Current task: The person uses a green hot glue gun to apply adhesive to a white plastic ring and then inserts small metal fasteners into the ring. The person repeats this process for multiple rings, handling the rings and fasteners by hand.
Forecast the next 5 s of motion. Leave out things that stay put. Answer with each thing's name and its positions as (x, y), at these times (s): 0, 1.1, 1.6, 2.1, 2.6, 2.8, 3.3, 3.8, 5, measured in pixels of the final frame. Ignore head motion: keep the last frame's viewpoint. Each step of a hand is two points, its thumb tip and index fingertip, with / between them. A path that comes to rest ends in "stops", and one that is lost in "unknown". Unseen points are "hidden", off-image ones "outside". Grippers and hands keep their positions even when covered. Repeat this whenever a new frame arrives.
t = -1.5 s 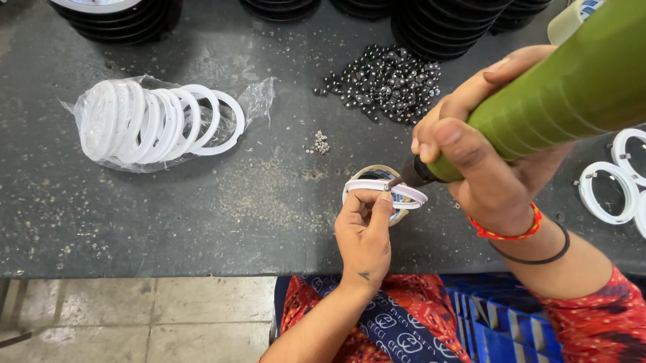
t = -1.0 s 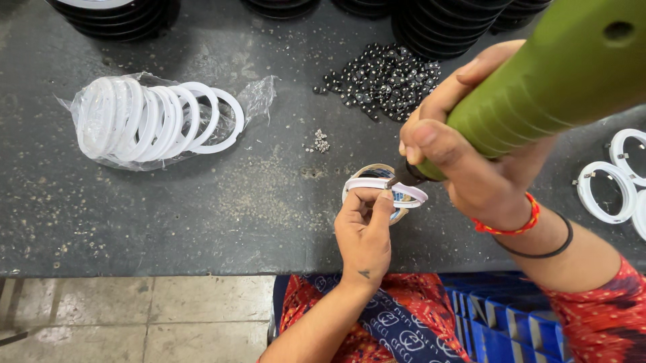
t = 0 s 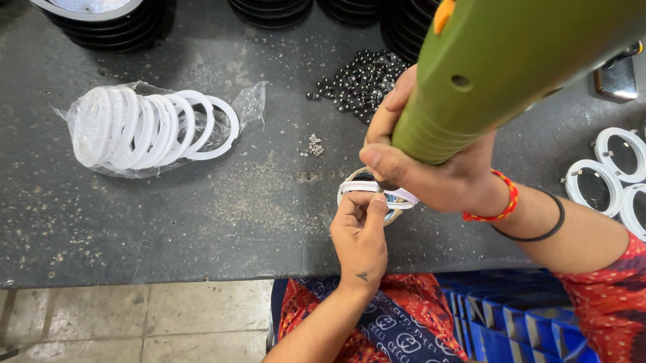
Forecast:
green electric screwdriver: (490, 69) (633, 96) (574, 85) (543, 73) (563, 66) (591, 54) outside stops
white plastic ring: (378, 195) (392, 188) (387, 201) (385, 201) (384, 203) (386, 201) (377, 201) (388, 197) (375, 211)
left hand: (379, 197)/(381, 201) (376, 175)/(380, 163) (386, 180)/(371, 194) (379, 178)/(363, 192) (370, 188)/(367, 187) (380, 174)/(365, 189) (351, 164)/(352, 193) (366, 198)/(356, 187) (349, 216)/(339, 193)
right hand: (373, 148)/(395, 96) (548, 110)/(603, 60) (449, 119)/(498, 72) (417, 125)/(459, 77) (411, 135)/(451, 91) (448, 125)/(476, 75) (481, 212)/(471, 159) (420, 204)/(415, 195) (384, 248)/(409, 196)

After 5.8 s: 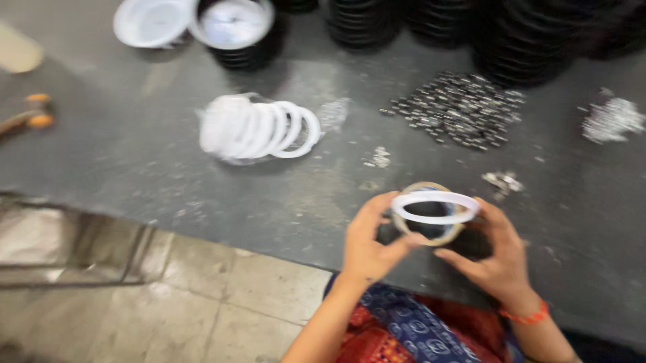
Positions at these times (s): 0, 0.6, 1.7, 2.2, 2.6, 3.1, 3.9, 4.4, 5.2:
small metal clip: hidden hidden hidden hidden (487, 217) (447, 211) (418, 225) (427, 219) (438, 222)
left hand: (422, 237)/(395, 194) (405, 213)/(402, 199) (409, 211)/(411, 192) (411, 212)/(416, 194) (416, 213)/(419, 195) (423, 229)/(417, 200) (411, 231)/(418, 224) (417, 225)/(425, 223) (429, 230)/(433, 231)
right hand: (442, 253)/(476, 200) (457, 204)/(456, 180) (526, 180)/(523, 173) (495, 183)/(499, 177) (499, 222)/(502, 212) (460, 221)/(457, 208) (441, 218)/(434, 194) (459, 227)/(438, 214) (460, 226)/(446, 219)

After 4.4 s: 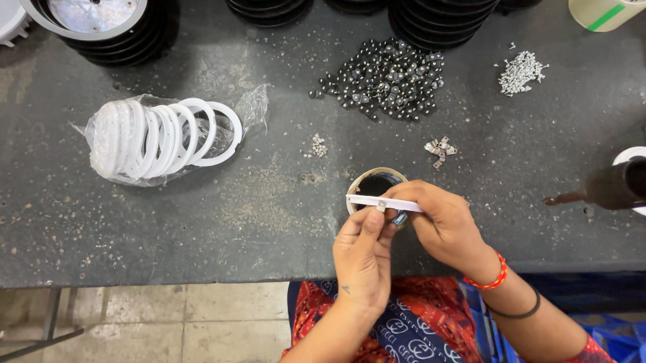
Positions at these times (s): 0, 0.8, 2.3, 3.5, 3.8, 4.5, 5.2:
white plastic ring: (385, 204) (391, 204) (394, 198) (388, 193) stops
small metal clip: (382, 206) (392, 206) (393, 198) hidden hidden hidden hidden
left hand: (373, 215)/(379, 210) (385, 216)/(389, 216) (386, 206)/(392, 206) (385, 205)/(391, 202) stops
right hand: (414, 208)/(392, 200) (414, 206)/(401, 204) (337, 137)/(337, 132) (412, 208)/(388, 190) (423, 212)/(392, 191) (423, 209)/(392, 190) (424, 208)/(386, 189)

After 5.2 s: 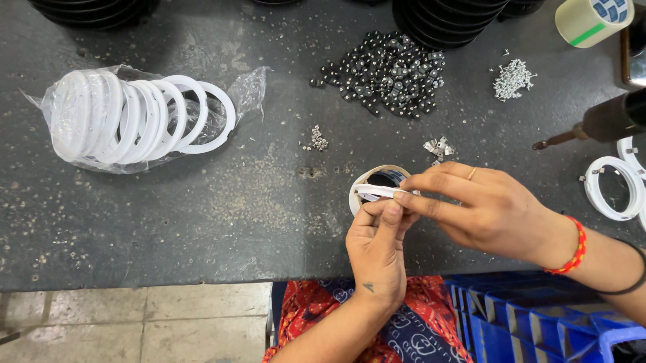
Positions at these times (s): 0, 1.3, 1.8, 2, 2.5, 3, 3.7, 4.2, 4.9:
small metal clip: hidden hidden hidden (401, 192) (403, 191) hidden hidden (325, 172) (325, 172)
left hand: (391, 208)/(396, 204) (390, 202)/(397, 198) (391, 202)/(398, 198) (392, 202)/(398, 200) (395, 202)/(400, 201) (370, 215)/(377, 213) (298, 155)/(312, 126) (370, 205)/(370, 182) (310, 186)/(305, 166)
right hand: (437, 214)/(403, 193) (431, 209)/(404, 191) (429, 208)/(403, 191) (435, 210)/(414, 188) (456, 221)/(461, 201) (435, 224)/(443, 179) (404, 228)/(416, 188) (415, 195)/(409, 177) (414, 199)/(409, 185)

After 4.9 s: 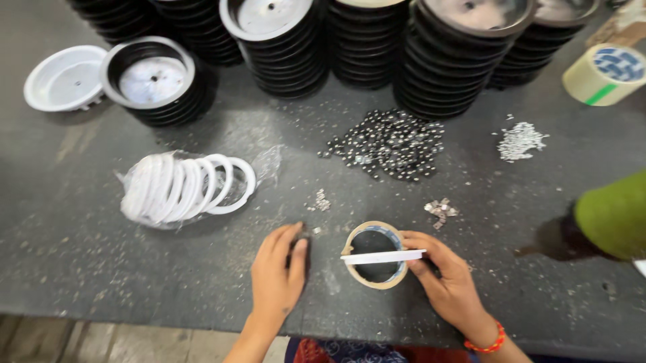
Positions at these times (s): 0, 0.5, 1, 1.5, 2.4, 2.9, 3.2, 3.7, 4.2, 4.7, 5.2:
left hand: (304, 243)/(301, 226) (312, 235)/(309, 232) (306, 232)/(307, 222) (306, 239)/(308, 234) (308, 231)/(304, 226) (304, 229)/(300, 224) (306, 231)/(298, 224) (310, 235)/(299, 224) (317, 209)/(316, 202) (218, 249)/(215, 238) (258, 241)/(262, 233)

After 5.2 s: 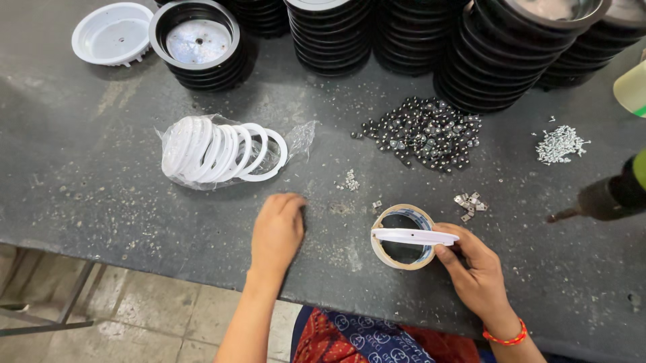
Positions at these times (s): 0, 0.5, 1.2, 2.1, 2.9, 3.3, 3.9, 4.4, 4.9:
small metal clip: (376, 205) (376, 205) (376, 205) (376, 205) (376, 205) (376, 205) (379, 208) (401, 248) (433, 309)
left hand: (296, 209)/(302, 202) (350, 228)/(356, 211) (358, 186)/(367, 172) (368, 221)/(356, 185) (355, 218)/(351, 190) (391, 284)/(370, 208) (389, 271)/(372, 212) (378, 252)/(358, 208) (430, 315)/(432, 293)
right hand: (438, 245)/(436, 227) (438, 244)/(435, 227) (438, 246)/(436, 227) (529, 346)/(534, 322) (505, 294)/(500, 276) (433, 195)/(425, 188) (380, 206)/(380, 202) (445, 257)/(452, 245) (453, 326)/(459, 306)

